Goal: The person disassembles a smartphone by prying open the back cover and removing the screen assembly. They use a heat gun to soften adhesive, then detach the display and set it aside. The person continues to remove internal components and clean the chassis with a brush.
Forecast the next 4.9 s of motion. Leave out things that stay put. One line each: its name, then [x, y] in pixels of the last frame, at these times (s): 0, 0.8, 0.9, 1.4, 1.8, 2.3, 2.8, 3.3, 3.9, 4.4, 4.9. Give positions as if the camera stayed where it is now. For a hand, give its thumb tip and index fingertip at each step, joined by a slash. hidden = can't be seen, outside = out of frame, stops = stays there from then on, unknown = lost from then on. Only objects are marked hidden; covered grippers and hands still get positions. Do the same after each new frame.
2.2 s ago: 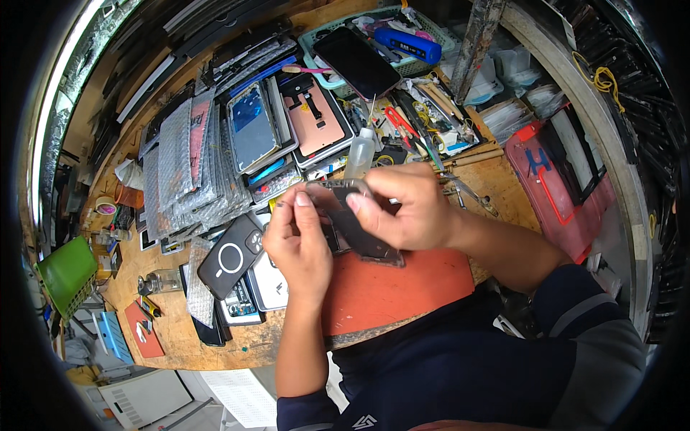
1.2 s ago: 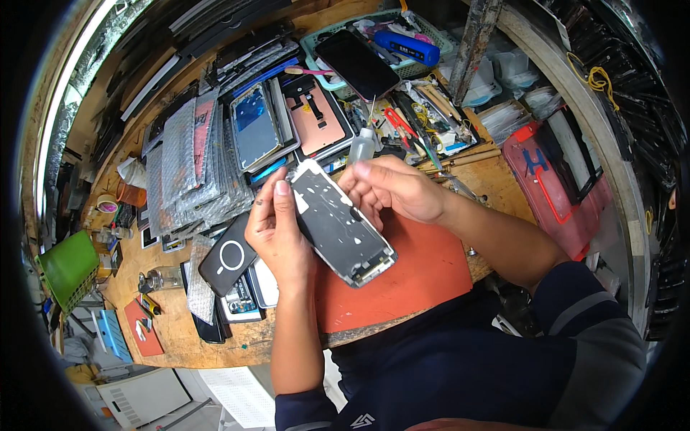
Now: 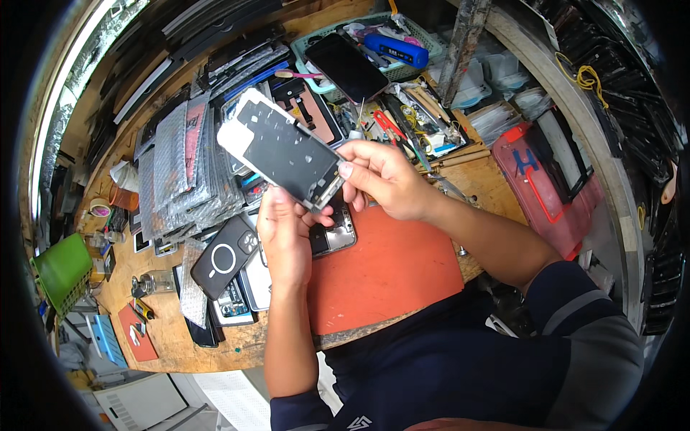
phone screen assembly: [285, 150] [305, 133] [334, 152] [326, 121] [313, 120] [319, 126] [308, 138] [284, 149] [324, 142] [323, 147] [344, 149]
left hand: [299, 186]/[299, 180] [307, 200]/[300, 183] [307, 200]/[301, 183] [305, 197]/[284, 170] [302, 192]/[286, 165] [306, 191]/[301, 180] [310, 191]/[308, 186] [296, 192]/[297, 189] [320, 195]/[318, 190] [329, 203]/[315, 183] [360, 212]/[355, 213]
right hand: [340, 167]/[326, 169] [340, 167]/[337, 164] [340, 169]/[334, 160] [338, 170]/[337, 175] [337, 171]/[343, 182] [335, 188]/[327, 178] [331, 194]/[328, 183] [331, 199]/[347, 194] [347, 144]/[356, 154] [338, 145]/[348, 153] [361, 146]/[349, 131]

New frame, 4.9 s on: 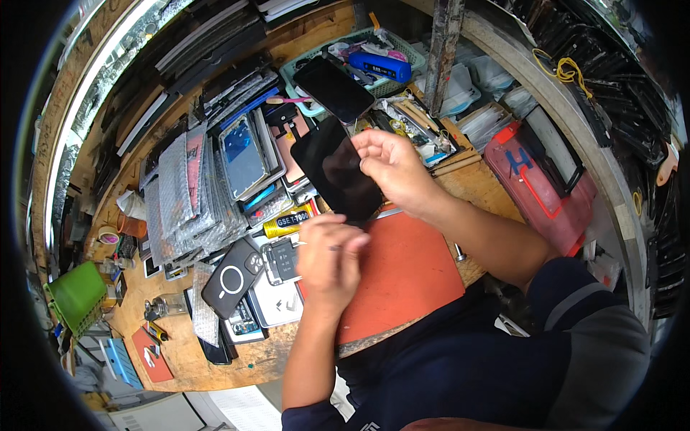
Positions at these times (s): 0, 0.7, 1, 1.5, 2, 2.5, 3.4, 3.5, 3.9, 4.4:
phone screen assembly: [336, 172] [325, 226] [326, 232] [329, 243] [330, 236] [326, 237] [298, 237] [297, 237] [291, 239] [282, 238]
blue rotary glue remover tool: [379, 66] [379, 66] [379, 66] [379, 66] [379, 66] [379, 66] [385, 153] [386, 167] [378, 219] [360, 248]
crumpled white tissue: hidden hidden hidden hidden hidden hidden [286, 79] [280, 123] [261, 169] [244, 197]
left hand: [355, 231]/[350, 233] [270, 214]/[272, 207] [264, 210]/[275, 210] [254, 212]/[281, 220] [277, 216]/[283, 232] [284, 213]/[287, 209] [265, 209]/[262, 197] [263, 208]/[261, 197] [258, 212]/[255, 202] [241, 217]/[236, 210]
right hand: [352, 167]/[339, 154] [330, 209]/[321, 203] [330, 214]/[322, 208] [331, 225]/[322, 221] [336, 220]/[328, 217] [331, 208]/[328, 212] [363, 132]/[358, 120] [364, 139]/[357, 137] [353, 207]/[339, 206] [339, 239]/[323, 229]

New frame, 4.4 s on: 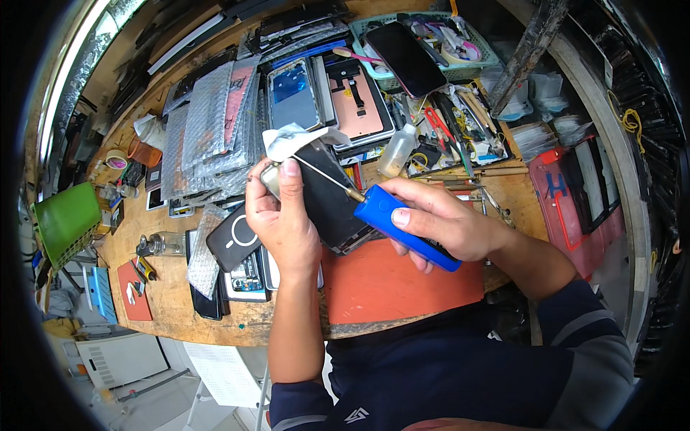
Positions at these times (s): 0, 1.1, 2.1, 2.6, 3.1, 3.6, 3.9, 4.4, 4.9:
phone screen assembly: [322, 195] [321, 187] [315, 186] [323, 204] [321, 208] [319, 213] [331, 221] [338, 229] [338, 231]
blue rotary glue remover tool: [405, 226] [405, 232] [411, 238] [420, 223] [421, 187] [442, 192] [454, 195] [459, 204] [459, 204]
crumpled white tissue: [300, 139] [357, 163] stops
left hand: [283, 161]/[278, 152] [288, 166]/[267, 142] [278, 172]/[263, 152] [279, 175]/[265, 155] [370, 329]/[355, 312] [295, 175]/[286, 158] [314, 185]/[307, 166] [328, 193]/[306, 153] [328, 195]/[307, 155]
right hand: [395, 212]/[369, 196] [396, 218]/[367, 206] [402, 221]/[372, 221] [425, 212]/[389, 188] [416, 188]/[399, 154] [437, 206]/[408, 168] [451, 215]/[425, 169] [460, 223]/[436, 176] [460, 221]/[440, 177]

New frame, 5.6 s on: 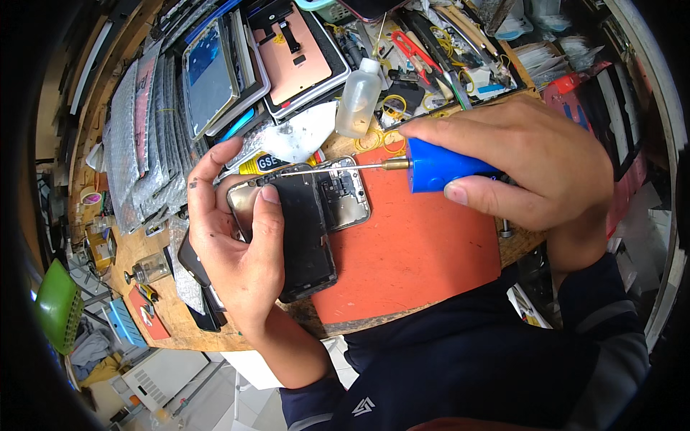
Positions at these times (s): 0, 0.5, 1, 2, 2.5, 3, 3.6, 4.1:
phone screen assembly: [293, 232] [296, 233] [295, 233] [301, 235] [306, 239] [307, 244] [305, 248] [307, 249]
blue rotary glue remover tool: [456, 168] [453, 170] [450, 178] [469, 183] [469, 178] [467, 179] [469, 174] [467, 173]
left hand: [269, 185]/[230, 142] [268, 184]/[230, 142] [272, 187]/[231, 141] [287, 201]/[247, 145] [279, 199]/[237, 147] [282, 194]/[233, 144] [278, 199]/[229, 143] [284, 201]/[236, 143]
right hand: [460, 198]/[420, 132] [458, 202]/[412, 131] [454, 210]/[407, 141] [474, 214]/[434, 144] [478, 204]/[441, 135] [473, 208]/[433, 137] [478, 204]/[429, 133] [473, 205]/[427, 135]

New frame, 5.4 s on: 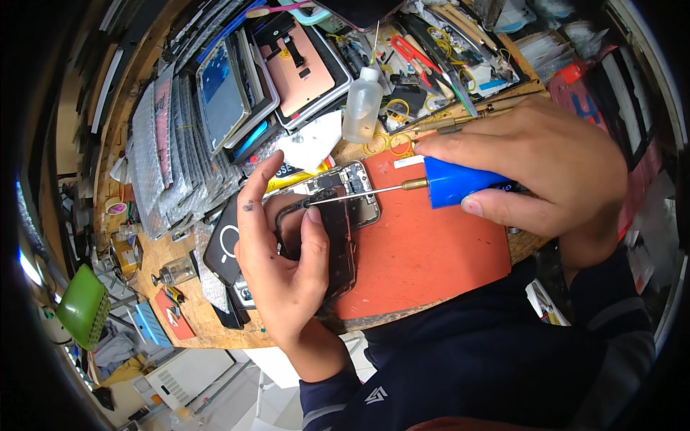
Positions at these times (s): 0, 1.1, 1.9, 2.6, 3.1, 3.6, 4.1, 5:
phone screen assembly: [320, 242] [336, 307] [315, 245] [311, 195] [304, 194] [306, 195] [295, 187] [212, 136]
blue rotary glue remover tool: [471, 184] [454, 115] [443, 166] [418, 198] [417, 195] [412, 197] [411, 194] [384, 218]
left hand: [305, 216]/[269, 158] [312, 295]/[235, 243] [290, 205]/[237, 163] [263, 199]/[198, 166] [253, 203]/[186, 176] [259, 203]/[192, 173] [246, 201]/[186, 176] [205, 215]/[196, 175]
right hand: [481, 211]/[435, 145] [455, 144]/[417, 70] [449, 196]/[397, 141] [414, 225]/[379, 177] [414, 223]/[376, 174] [410, 225]/[371, 173] [408, 223]/[367, 168] [379, 238]/[346, 190]

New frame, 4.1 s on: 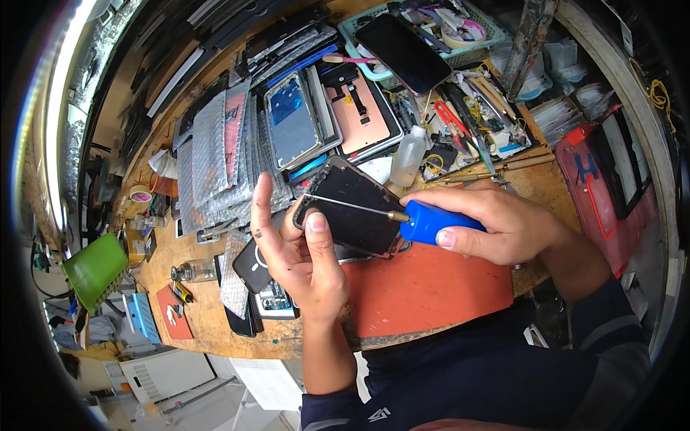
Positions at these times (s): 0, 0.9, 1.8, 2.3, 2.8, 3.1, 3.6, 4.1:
phone screen assembly: [354, 209] [285, 153] [276, 152] [306, 167] [360, 164] [277, 173] [242, 183] [249, 174]
blue rotary glue remover tool: [443, 226] [416, 246] [446, 201] [477, 151] [450, 176] [431, 217] [436, 214] [447, 201]
left hand: [312, 212]/[256, 180] [263, 219]/[260, 183] [255, 223]/[248, 188] [256, 216]/[242, 192] [388, 206]/[374, 185] [311, 197]/[302, 188] [276, 204]/[271, 198] [286, 206]/[273, 192]
right hand: [439, 247]/[410, 204] [412, 261]/[386, 221] [444, 209]/[409, 166] [464, 148]/[442, 112] [423, 194]/[421, 138] [423, 223]/[402, 194] [425, 219]/[403, 192] [438, 209]/[414, 178]

